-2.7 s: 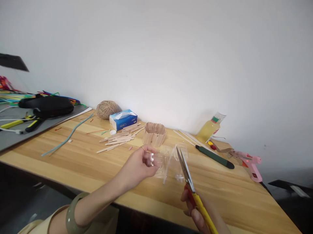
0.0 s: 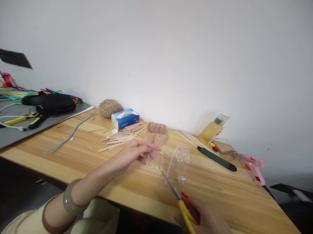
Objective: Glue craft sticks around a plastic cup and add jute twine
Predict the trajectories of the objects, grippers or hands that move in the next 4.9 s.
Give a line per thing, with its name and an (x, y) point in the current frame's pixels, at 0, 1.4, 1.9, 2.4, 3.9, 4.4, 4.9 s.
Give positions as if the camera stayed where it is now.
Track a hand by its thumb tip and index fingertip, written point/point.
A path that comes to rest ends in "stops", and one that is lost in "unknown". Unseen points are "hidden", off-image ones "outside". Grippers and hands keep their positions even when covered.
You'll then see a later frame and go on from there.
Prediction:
red and yellow scissors: (179, 199) (157, 165) stops
clear ribbed plastic piece: (155, 159) (231, 150) hidden hidden hidden hidden hidden
pink glue gun: (253, 164) (265, 165) (290, 165) (277, 165) hidden (252, 160) (251, 162)
brown cardboard scrap: (225, 148) (225, 148) (229, 156) (224, 140) stops
left hand: (153, 148)/(161, 151) (227, 150)/(228, 150) (230, 155)/(225, 152) (234, 154)/(229, 151) (235, 154)/(232, 154) (235, 138)/(235, 143) (178, 119)/(176, 121)
right hand: (177, 213)/(181, 212) (262, 177)/(258, 169) (268, 170)/(265, 173) (257, 171)/(257, 175) unknown

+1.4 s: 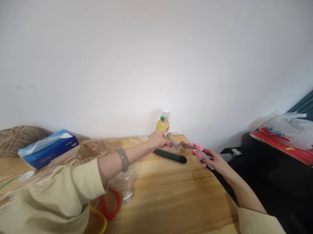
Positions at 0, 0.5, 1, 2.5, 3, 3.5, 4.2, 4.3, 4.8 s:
pink glue gun: (197, 150) (211, 142) (204, 146) hidden (190, 146) (191, 147) (189, 149) (189, 149) (192, 148)
brown cardboard scrap: (175, 142) (180, 146) (175, 131) stops
left hand: (170, 145)/(169, 145) (180, 145)/(177, 143) (183, 143)/(180, 140) (181, 143)/(181, 143) (166, 135)/(169, 139) (92, 136)/(98, 137) (78, 156)/(85, 155) (78, 156)/(85, 155) (82, 157)/(87, 158)
right hand: (201, 158)/(200, 150) (204, 149)/(204, 152) (198, 154)/(200, 156) unknown

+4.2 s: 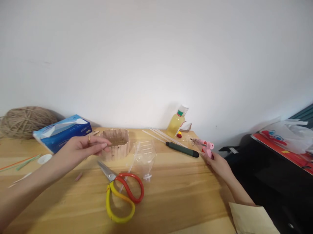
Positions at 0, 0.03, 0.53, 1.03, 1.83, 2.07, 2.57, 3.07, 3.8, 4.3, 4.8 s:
red and yellow scissors: (119, 185) (119, 185) (119, 185) (119, 185) (119, 185) (119, 185) (119, 185) (119, 185) (119, 185) (119, 185) (98, 152)
clear plastic bottle top: (145, 159) (145, 159) (145, 159) (145, 159) (146, 151) (153, 146) (145, 121) (137, 121) stops
craft stick covered cup: (115, 144) (115, 144) (115, 144) (115, 144) (115, 144) (115, 144) (115, 144) (115, 144) (157, 144) (156, 149) (155, 155)
ball of jute twine: (28, 122) (28, 122) (28, 122) (28, 122) (28, 122) (28, 122) (28, 122) (28, 122) (38, 117) (17, 108) outside
left hand: (105, 145)/(107, 144) (105, 145)/(107, 144) (110, 147)/(111, 147) (107, 148)/(109, 149) (89, 159)/(94, 161) (89, 159)/(95, 160) (92, 163)/(98, 165) (90, 154)/(84, 129) (50, 121)/(30, 107) unknown
right hand: (202, 153)/(206, 159) (202, 153)/(206, 158) (202, 153)/(206, 153) (205, 155)/(208, 152) (148, 162)/(155, 144) (156, 155)/(161, 145) (148, 115)/(145, 114) (134, 122)/(134, 114) (151, 151)/(158, 133) unknown

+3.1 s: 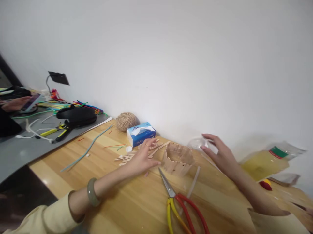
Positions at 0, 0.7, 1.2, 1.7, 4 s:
red and yellow scissors: (176, 201) (176, 201) (176, 201) (161, 163) (168, 168)
craft stick covered cup: (179, 159) (231, 187) (231, 195) (231, 204) (231, 204)
ball of jute twine: (127, 122) (129, 120) (125, 114) (120, 105) (149, 185)
left hand: (160, 164)/(159, 139) (140, 127)/(132, 116) unknown
right hand: (202, 146)/(202, 137) (222, 192)/(234, 172) unknown

